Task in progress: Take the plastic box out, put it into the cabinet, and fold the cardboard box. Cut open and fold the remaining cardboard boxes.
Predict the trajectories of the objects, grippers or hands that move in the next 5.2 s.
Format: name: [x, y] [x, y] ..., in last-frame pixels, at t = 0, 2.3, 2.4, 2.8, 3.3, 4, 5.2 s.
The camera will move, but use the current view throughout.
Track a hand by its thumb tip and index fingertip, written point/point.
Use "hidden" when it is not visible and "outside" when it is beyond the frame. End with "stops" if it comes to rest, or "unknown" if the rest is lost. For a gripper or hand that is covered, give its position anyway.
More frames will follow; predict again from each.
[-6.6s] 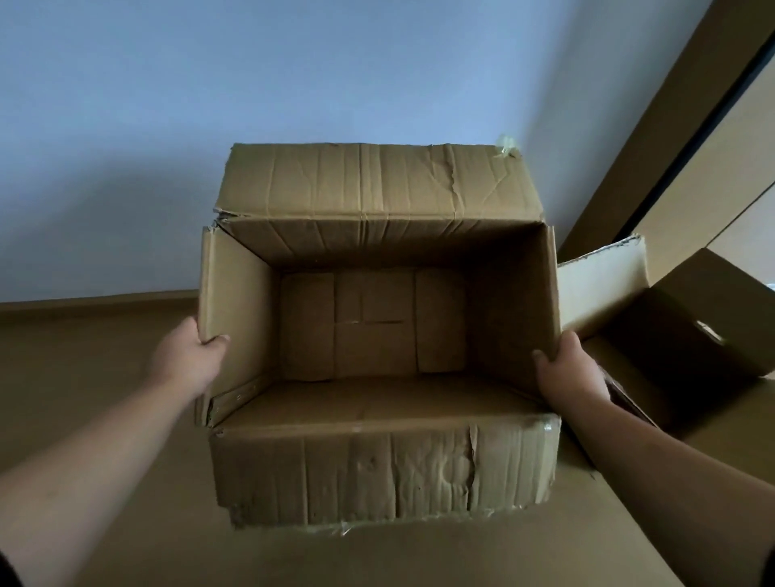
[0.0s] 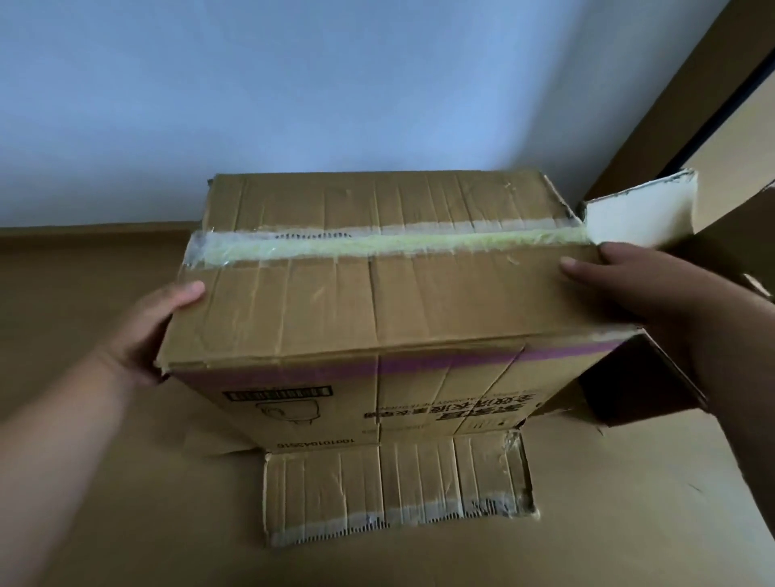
large taped cardboard box: [394, 327] [388, 304] stops
yellow utility knife: hidden hidden [251, 277] [228, 253] [145, 130] [539, 257] [668, 282]
right hand: [555, 266]/[566, 282] [251, 272]/[275, 216] [251, 273]/[275, 216] [254, 275]/[280, 220] [272, 271]/[291, 225] [526, 284]/[506, 288] [660, 297]/[680, 309]

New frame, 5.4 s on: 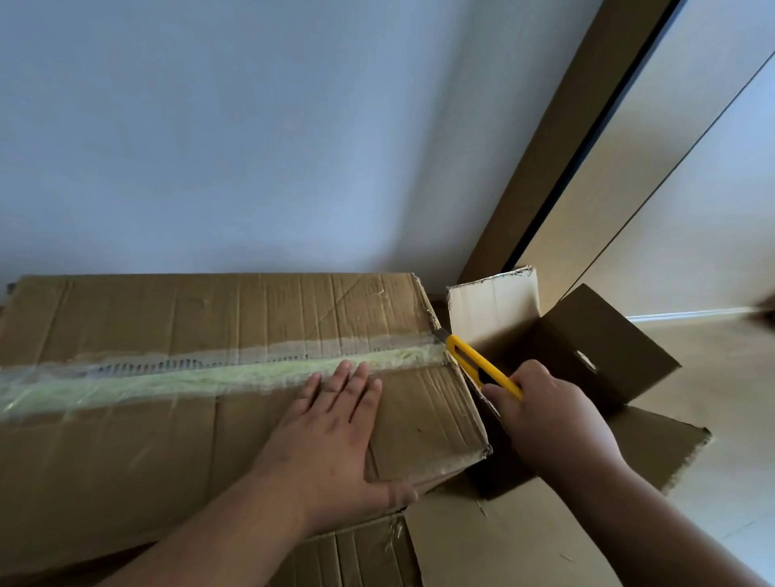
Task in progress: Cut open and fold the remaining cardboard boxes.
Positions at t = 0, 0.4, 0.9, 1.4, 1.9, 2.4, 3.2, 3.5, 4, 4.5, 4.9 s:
yellow utility knife: [488, 370] [466, 372] [460, 365] [473, 380] [481, 388] [399, 380] outside outside outside outside outside
left hand: [418, 482]/[382, 368] [413, 476]/[380, 367] [412, 464]/[379, 365] [413, 466]/[378, 365] [409, 446]/[377, 361] [280, 390]/[272, 337] outside outside outside outside outside
right hand: [481, 383]/[503, 387] [467, 384]/[466, 339] [464, 370]/[456, 343] [483, 387]/[470, 360] [481, 395]/[474, 367] [395, 393]/[412, 402] outside outside outside outside outside

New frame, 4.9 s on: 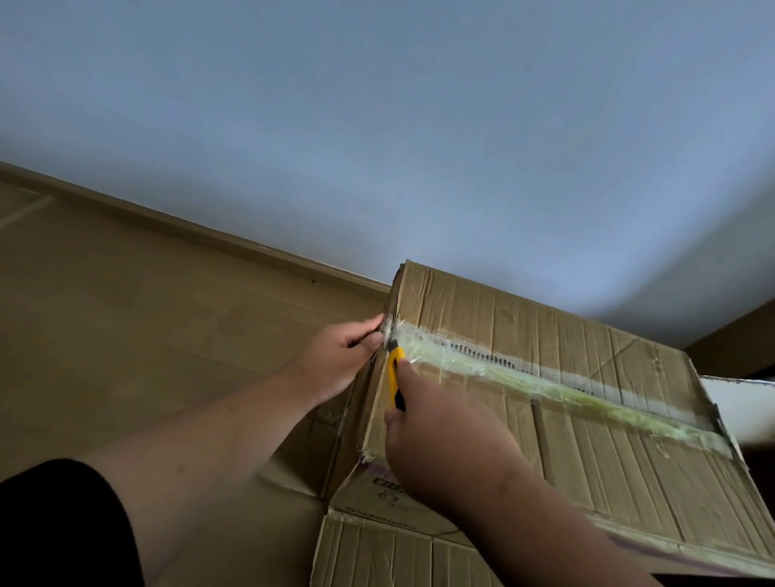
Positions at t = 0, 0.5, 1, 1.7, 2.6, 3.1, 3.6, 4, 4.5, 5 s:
yellow utility knife: [397, 380] [421, 397] [483, 337] [466, 331] [449, 331] [458, 346] [452, 344] [488, 355] [515, 362] [552, 378]
left hand: [380, 336]/[381, 314] [377, 331]/[387, 316] [412, 363]/[393, 317] [401, 359]/[391, 317] [393, 362]/[390, 317] [392, 358]/[383, 316] [387, 360]/[385, 317] [404, 352]/[390, 286] [449, 381]/[427, 324] [450, 385]/[426, 325]
right hand: [395, 410]/[395, 346] [415, 422]/[421, 370] [509, 344]/[498, 342] [496, 335]/[479, 327] [476, 334]/[461, 324] [483, 352]/[472, 344] [475, 352]/[462, 340] [511, 364]/[498, 351] [543, 370]/[528, 360] [584, 384]/[567, 373]

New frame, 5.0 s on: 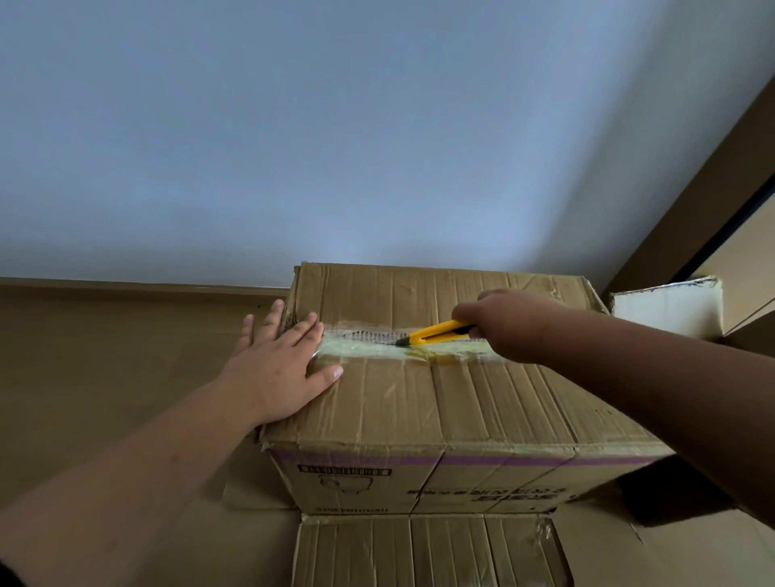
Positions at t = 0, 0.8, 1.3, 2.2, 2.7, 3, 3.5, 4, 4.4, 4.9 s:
yellow utility knife: [444, 332] [513, 330] [522, 334] [612, 343] [712, 342] [721, 346] [708, 373] [603, 376] [601, 375] [630, 366]
left hand: [341, 363]/[322, 315] [340, 365]/[321, 317] [450, 361]/[429, 346] [474, 377]/[447, 345] [479, 382]/[448, 349] [484, 383]/[452, 349] [487, 379]/[456, 351] [475, 375]/[457, 348] stops
right hand: [470, 329]/[458, 324] [534, 327]/[520, 323] [537, 334]/[521, 326] [623, 337]/[595, 332] [705, 332]/[678, 326] [722, 331]/[695, 325] [684, 378]/[690, 384] [589, 372]/[598, 386] [582, 365]/[606, 394] [623, 374]/[609, 368]

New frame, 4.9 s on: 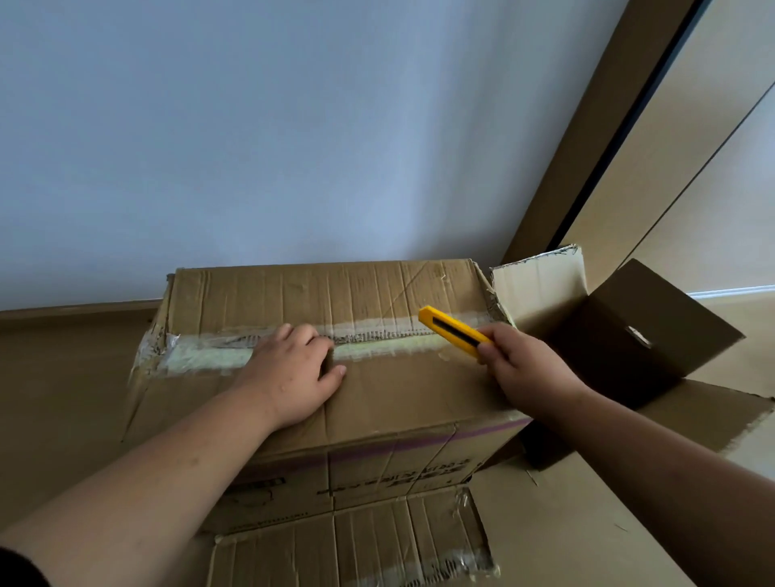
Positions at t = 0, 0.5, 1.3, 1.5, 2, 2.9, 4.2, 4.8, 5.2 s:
yellow utility knife: [461, 334] [512, 379] [531, 581] [527, 575] [505, 548] stops
left hand: [347, 361]/[336, 338] [392, 374]/[374, 349] [451, 397]/[434, 361] [452, 395]/[434, 358] [440, 383]/[426, 351] [303, 361]/[284, 358] [178, 316]/[180, 323] [175, 318]/[138, 342] [114, 335]/[146, 320]
right hand: [477, 342]/[468, 338] [531, 398]/[526, 388] outside outside [563, 463]/[561, 464] [345, 359]/[360, 344] [355, 313]/[364, 261] [366, 309]/[389, 329] [363, 311]/[386, 328]

